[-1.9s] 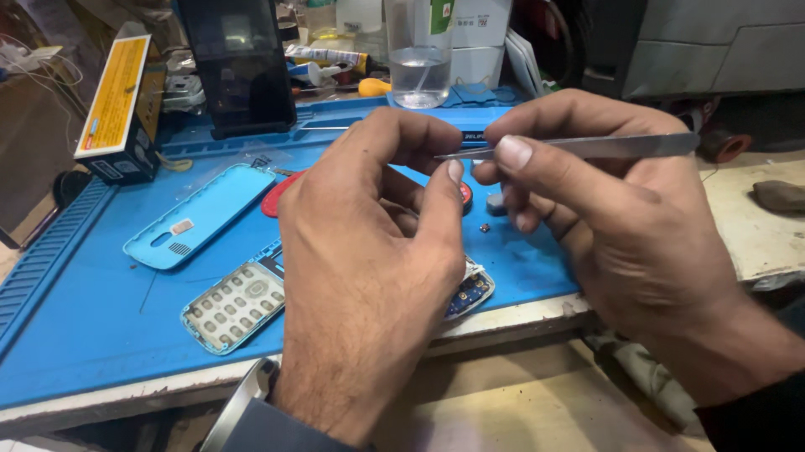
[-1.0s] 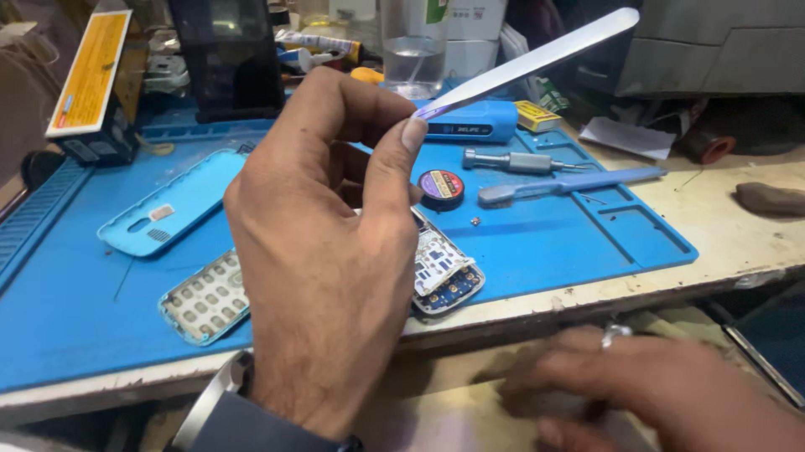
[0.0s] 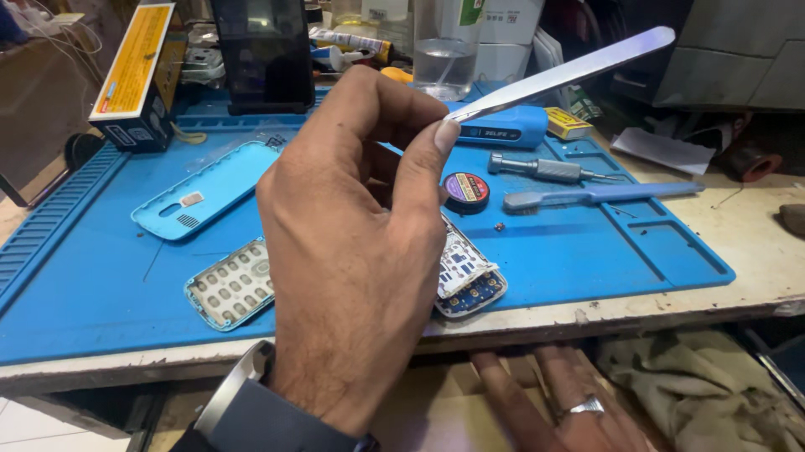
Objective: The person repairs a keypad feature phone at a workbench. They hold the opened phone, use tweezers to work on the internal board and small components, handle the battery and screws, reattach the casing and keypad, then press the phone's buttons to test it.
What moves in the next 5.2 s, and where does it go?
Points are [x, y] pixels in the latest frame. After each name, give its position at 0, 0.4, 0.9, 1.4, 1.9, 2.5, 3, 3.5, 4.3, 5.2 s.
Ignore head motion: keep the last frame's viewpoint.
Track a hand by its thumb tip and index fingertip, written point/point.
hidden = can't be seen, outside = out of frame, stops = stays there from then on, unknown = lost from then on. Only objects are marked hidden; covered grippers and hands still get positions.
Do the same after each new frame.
metal tweezers: [556, 78] [556, 83] [558, 85] [597, 110] [599, 124] [596, 121] [585, 123] [586, 125] [583, 135] [591, 129]
left hand: [449, 121]/[440, 129] [451, 122]/[441, 131] [451, 128]/[438, 134] [478, 154]/[480, 149] [459, 131]/[451, 133] [483, 107]/[459, 183] [459, 123]/[457, 151] [462, 121]/[460, 151] [451, 133]/[445, 160] [447, 133]/[451, 147]
right hand: [507, 416]/[482, 355] [519, 436]/[487, 387] [599, 234]/[575, 237] [546, 115]/[515, 118] [554, 126]/[526, 139] [555, 125]/[525, 139] [542, 129]/[515, 144] [541, 131]/[512, 150] [535, 142]/[513, 158] [551, 135]/[517, 149]

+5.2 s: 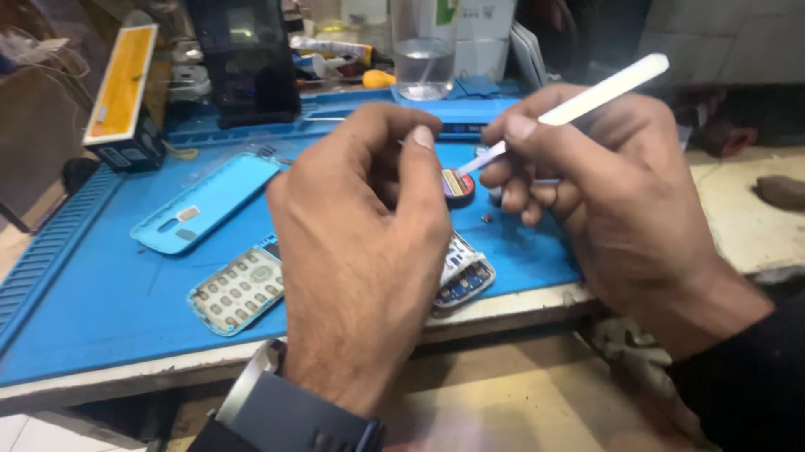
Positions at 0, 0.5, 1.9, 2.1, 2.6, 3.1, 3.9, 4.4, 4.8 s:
metal tweezers: [560, 116] [567, 108] [502, 77] [498, 80] [562, 88] [630, 104] [619, 161] [599, 163] [604, 163]
left hand: [423, 129]/[429, 142] [453, 137]/[453, 155] [404, 117]/[406, 131] [406, 113]/[404, 126] [447, 138]/[447, 137] [403, 131]/[405, 120] [474, 290]/[380, 142] [479, 281]/[403, 145] [502, 241]/[452, 181]
right hand: [523, 123]/[493, 140] [528, 123]/[494, 138] outside outside/[688, 23] [528, 121]/[494, 117] [578, 98]/[554, 138] [541, 172]/[529, 175] [520, 175]/[519, 180] [515, 179]/[518, 185]

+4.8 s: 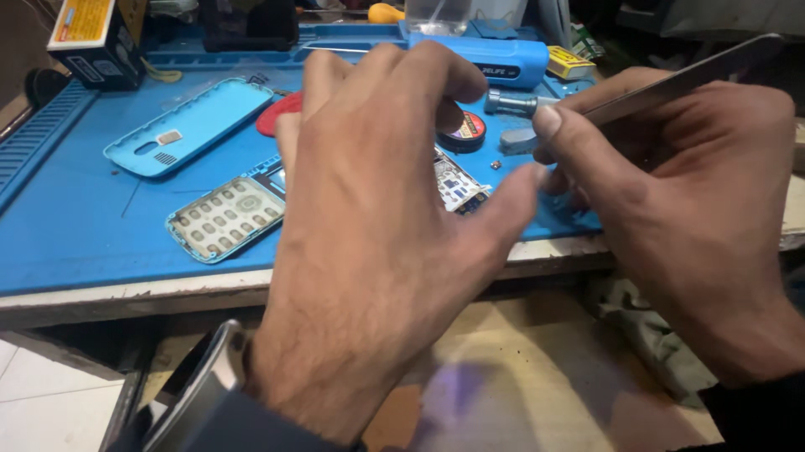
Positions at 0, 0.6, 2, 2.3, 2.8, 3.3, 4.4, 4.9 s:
metal tweezers: [648, 95] [643, 68] [491, 178] [499, 184] [523, 195] [530, 192] [518, 185] [518, 185]
left hand: [521, 180]/[472, 104] [503, 158]/[481, 154] [456, 116]/[428, 126] [461, 119]/[433, 132] [486, 129]/[457, 141] [481, 135]/[465, 136] [509, 117]/[495, 108] [502, 106]/[487, 113]
right hand: [542, 112]/[542, 122] [564, 97]/[546, 104] [521, 174]/[530, 168] [529, 168]/[535, 167] [543, 163]/[552, 169] [548, 165]/[554, 166] [566, 118]/[559, 110] [557, 146]/[557, 127]

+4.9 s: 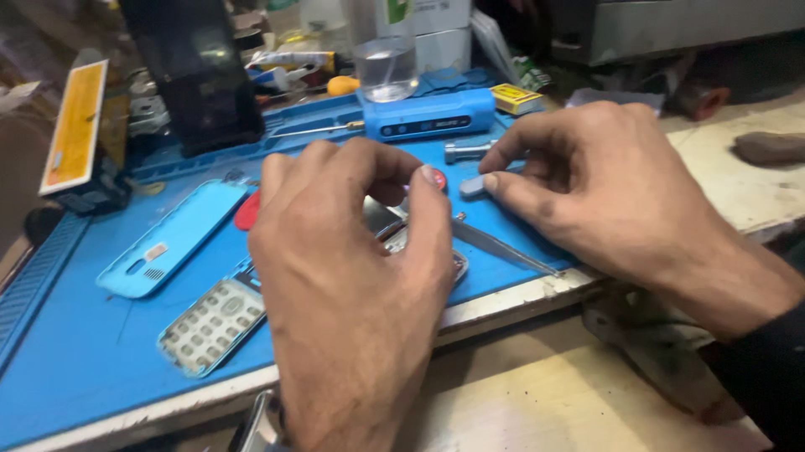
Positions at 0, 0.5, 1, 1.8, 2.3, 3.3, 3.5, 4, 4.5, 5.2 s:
blue toothbrush: [516, 171] [547, 167] [548, 149] [555, 184] [552, 186] [564, 187] [539, 130] [733, 27] outside outside
left hand: [428, 178]/[417, 186] [423, 182]/[411, 189] [424, 152]/[407, 162] [475, 186]/[451, 176] [471, 186]/[433, 184] [463, 183]/[436, 179] [457, 152]/[402, 165] [411, 133]/[393, 178] [401, 127]/[392, 166] [425, 147]/[413, 180]
right hand: [506, 185]/[505, 165] [498, 188]/[495, 158] [493, 170]/[492, 133] [478, 204]/[476, 160] [482, 205]/[471, 164] [490, 191]/[491, 178] [517, 100]/[513, 129] outside/[445, 3] outside outside

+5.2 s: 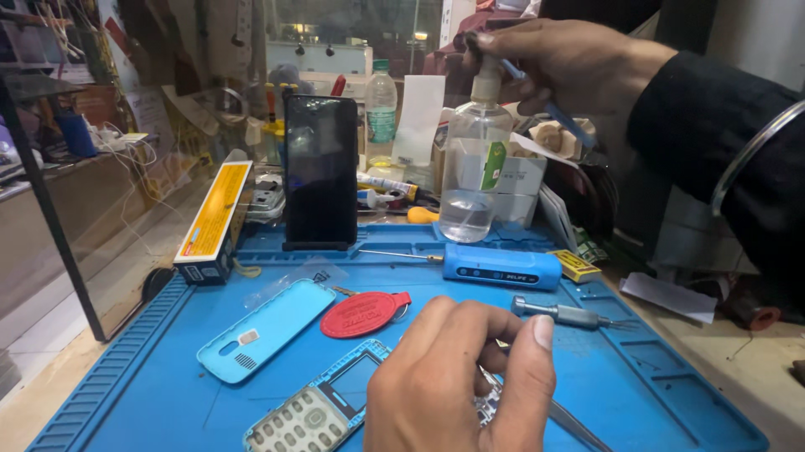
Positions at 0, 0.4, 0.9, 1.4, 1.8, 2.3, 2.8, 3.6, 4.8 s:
blue toothbrush: [538, 97] [556, 92] [555, 104] [557, 109] [571, 174] [594, 286] [592, 317] [612, 364] [609, 365]
left hand: [542, 331]/[519, 351] [543, 332]/[518, 352] [538, 327]/[517, 349] [542, 326]/[516, 349] [539, 327]/[516, 346] [520, 343]/[501, 298] [528, 330]/[518, 320] [557, 360]/[547, 349] [570, 374]/[548, 325]
right hand: [487, 43]/[470, 65] [494, 45]/[478, 64] [493, 48]/[477, 62] [493, 54]/[480, 68] [532, 84]/[519, 121] [553, 284]/[579, 340] [554, 324]/[554, 316] [565, 376]/[578, 375] [568, 369]/[585, 367]

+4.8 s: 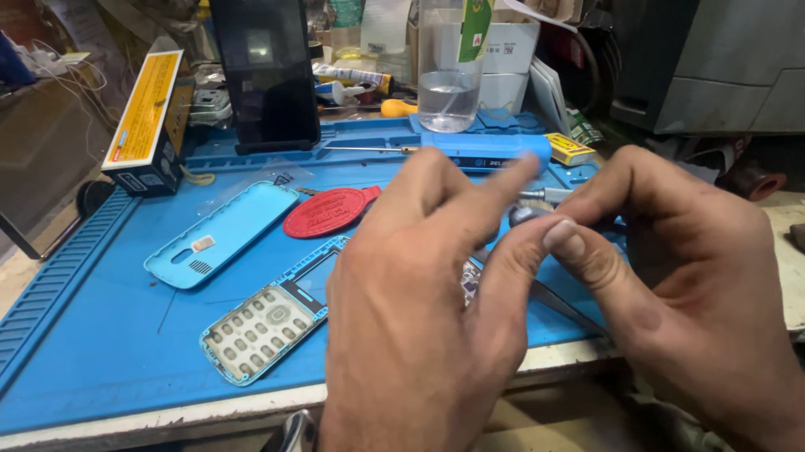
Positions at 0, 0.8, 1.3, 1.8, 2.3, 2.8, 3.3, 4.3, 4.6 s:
blue toothbrush: [597, 226] [603, 229] [603, 230] [602, 223] [609, 244] stops
left hand: [551, 228]/[526, 174] [546, 230]/[516, 193] [553, 232]/[516, 191] [547, 212]/[517, 193] [533, 213]/[521, 199] [530, 213]/[513, 201] [528, 219]/[512, 200] stops
right hand: [552, 236]/[571, 232] [551, 239]/[569, 232] [550, 239]/[569, 234] [548, 231]/[554, 197] [542, 239]/[553, 209] [543, 241]/[555, 205] [544, 247]/[548, 196] [542, 246]/[550, 205] [544, 246]/[548, 205]

